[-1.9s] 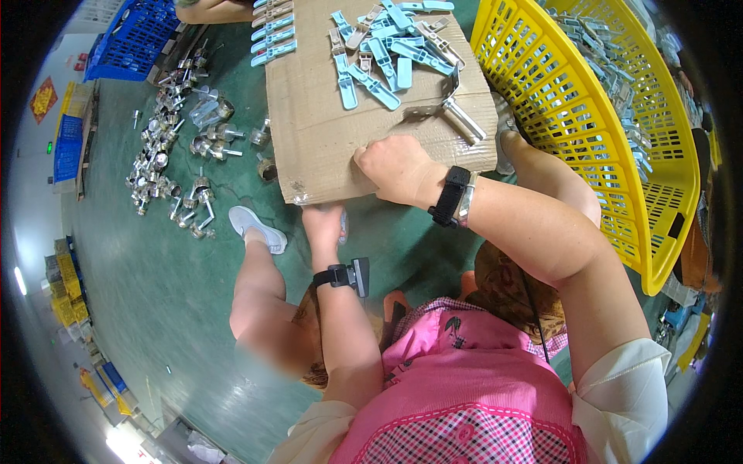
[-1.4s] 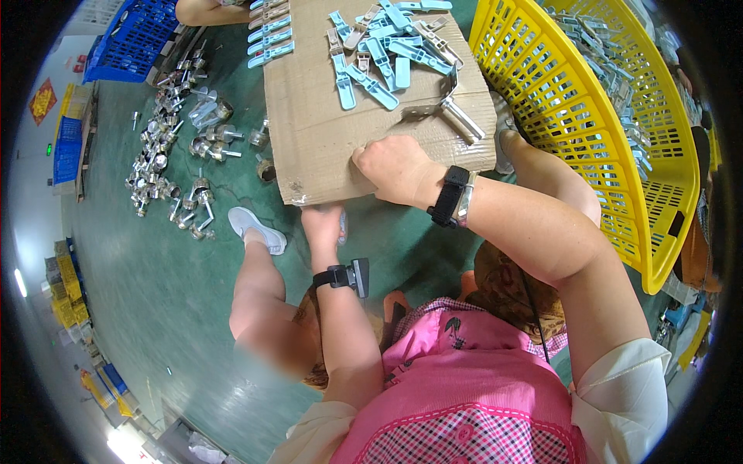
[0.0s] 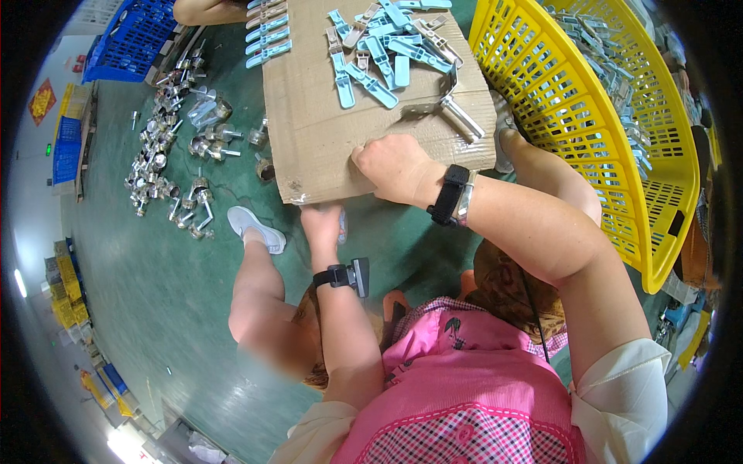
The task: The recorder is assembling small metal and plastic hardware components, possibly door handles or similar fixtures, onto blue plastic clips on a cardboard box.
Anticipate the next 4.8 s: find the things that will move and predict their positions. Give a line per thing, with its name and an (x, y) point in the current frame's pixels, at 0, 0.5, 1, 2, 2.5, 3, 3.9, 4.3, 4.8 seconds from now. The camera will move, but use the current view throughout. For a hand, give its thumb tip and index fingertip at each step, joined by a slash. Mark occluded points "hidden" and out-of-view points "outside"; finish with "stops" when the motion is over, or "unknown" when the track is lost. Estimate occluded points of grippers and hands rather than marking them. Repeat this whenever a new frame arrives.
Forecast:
metal bracket tool with handle: (448, 104) (448, 104) (448, 104) (445, 99) (440, 96) (417, 127) stops
right hand: (380, 185)/(374, 162) (380, 186)/(374, 163) (380, 182)/(375, 163) (448, 120)/(455, 98) (446, 117)/(445, 90) (430, 139)/(424, 124) stops

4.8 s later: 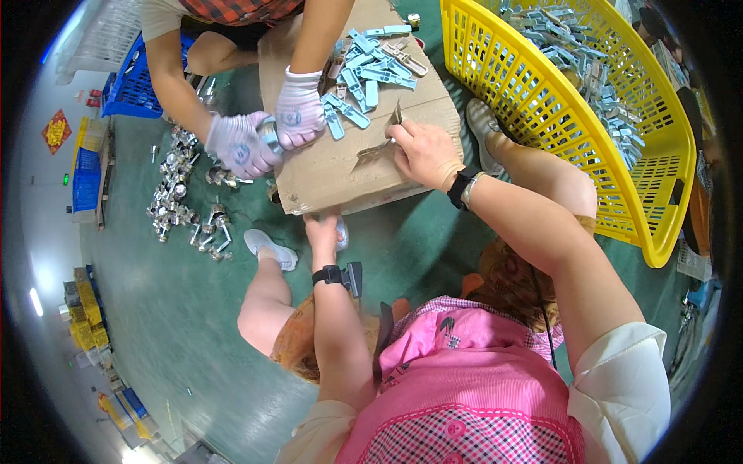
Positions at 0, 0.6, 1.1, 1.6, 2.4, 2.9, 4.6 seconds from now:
roll of clear tape: (341, 232) (335, 235) (268, 300) (330, 256) (343, 228) stops
metal bracket tool with handle: (391, 139) (392, 136) (398, 122) (408, 113) (419, 113) stops
left hand: (337, 205)/(314, 202) (340, 220)/(321, 216) (295, 323)/(245, 273) (313, 247)/(317, 243) (327, 211)/(324, 204) (326, 211)/(324, 207) (326, 213)/(317, 205)
right hand: (402, 148)/(394, 134) (400, 148)/(394, 133) (408, 133)/(403, 121) (418, 122)/(410, 109) stops

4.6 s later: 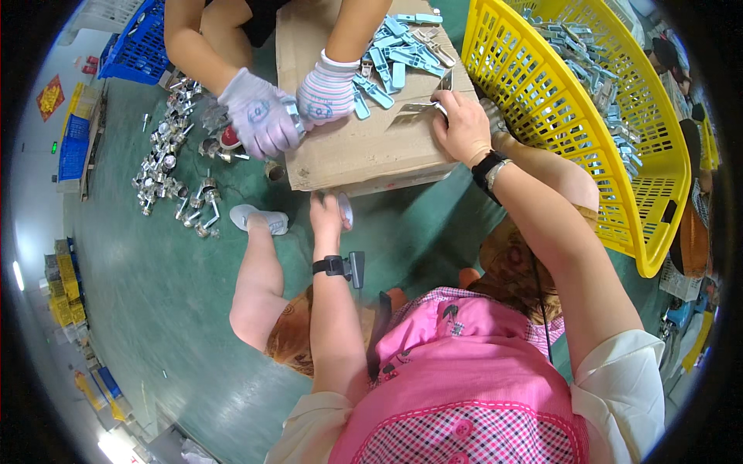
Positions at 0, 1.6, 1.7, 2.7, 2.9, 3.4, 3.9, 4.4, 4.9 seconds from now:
roll of clear tape: (344, 211) (344, 235) (348, 233) (353, 240) (353, 241) (352, 240) (359, 229) (354, 236) (362, 239)
metal bracket tool with handle: (435, 104) (435, 119) (431, 127) (339, 186) (347, 189) (349, 207) (359, 230) (343, 202) (360, 210)
left hand: (331, 193)/(320, 186) (330, 211)/(324, 205) (331, 212)/(327, 203) (333, 217)/(337, 204) (331, 211)/(340, 206) (337, 214)/(341, 202) (346, 212)/(340, 200) (338, 207)/(348, 208) (350, 226)/(358, 228)
right hand: (442, 115)/(439, 102) (433, 143)/(436, 121) (426, 155)/(431, 132) (345, 190)/(332, 179) (352, 193)/(338, 182) (355, 207)/(339, 200) (359, 225)/(341, 221) (350, 201)/(334, 195) (377, 213)/(359, 208)

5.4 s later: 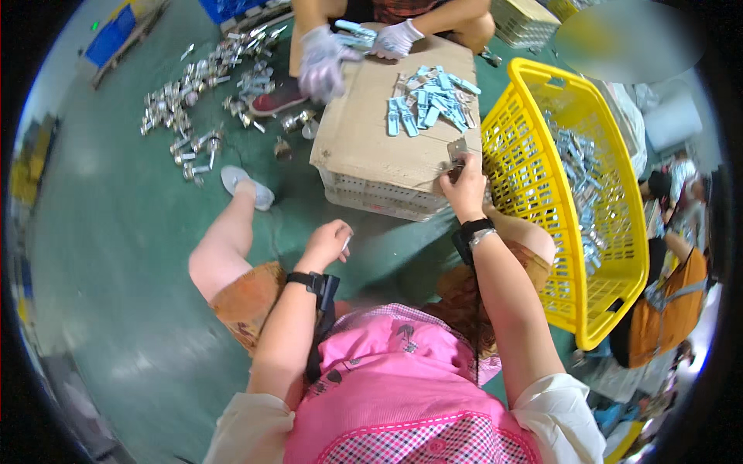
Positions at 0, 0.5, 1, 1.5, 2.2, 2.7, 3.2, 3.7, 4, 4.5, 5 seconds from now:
roll of clear tape: (346, 244) (328, 196) (313, 97) (328, 111) (340, 117) (334, 117) (377, 82) (378, 76) (383, 57) outside (301, 220)
metal bracket tool with handle: (456, 162) (448, 164) (453, 174) (399, 158) (409, 172) (413, 179) (437, 183) (444, 184) (442, 182) (424, 166) (421, 159)
left hand: (347, 230)/(350, 236) (319, 161)/(329, 165) (297, 68)/(310, 72) (321, 73)/(332, 80) (341, 90)/(348, 98) (335, 88)/(342, 95) (379, 53)/(382, 66) (383, 50)/(384, 60) (387, 35)/(388, 44) outside (287, 199)/(298, 223)
right hand: (447, 173)/(460, 155) (440, 178)/(452, 161) (451, 190)/(457, 177) (406, 170)/(399, 159) (420, 182)/(418, 176) (423, 189)/(422, 181) (443, 190)/(445, 184) (452, 191)/(451, 188) (450, 190)/(449, 187) (435, 173)/(432, 167) (426, 164)/(426, 155)

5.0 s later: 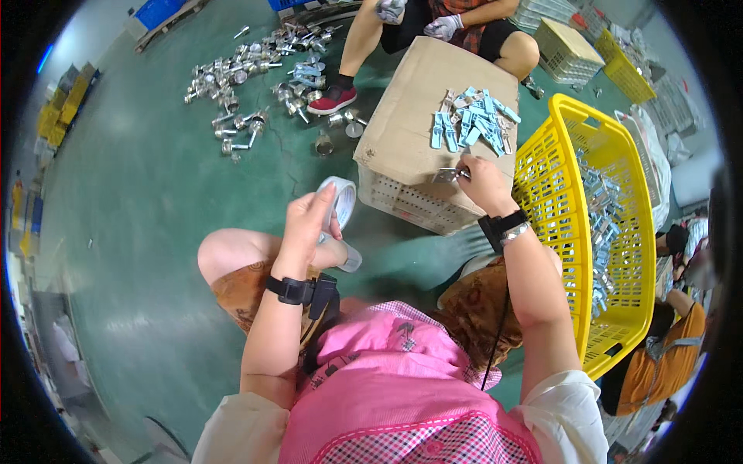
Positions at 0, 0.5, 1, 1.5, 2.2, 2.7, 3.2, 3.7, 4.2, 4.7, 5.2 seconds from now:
roll of clear tape: (337, 205) (353, 211) (362, 187) (360, 181) (359, 185) (354, 190) (357, 195) (357, 194) (358, 192) (362, 195) (362, 196)
metal bracket tool with handle: (456, 173) (458, 179) (459, 189) stops
left hand: (328, 183)/(333, 208) (357, 196)/(356, 216) (367, 177)/(358, 169) (364, 177)/(360, 170) (362, 175)/(359, 173) (356, 178)/(354, 168) (357, 181)/(353, 168) (356, 184)/(358, 187) (358, 184)/(356, 188) (362, 177)/(358, 168) (365, 176)/(361, 170)
right hand: (460, 178)/(462, 170) (464, 185)/(465, 178) (459, 199)/(461, 185) stops

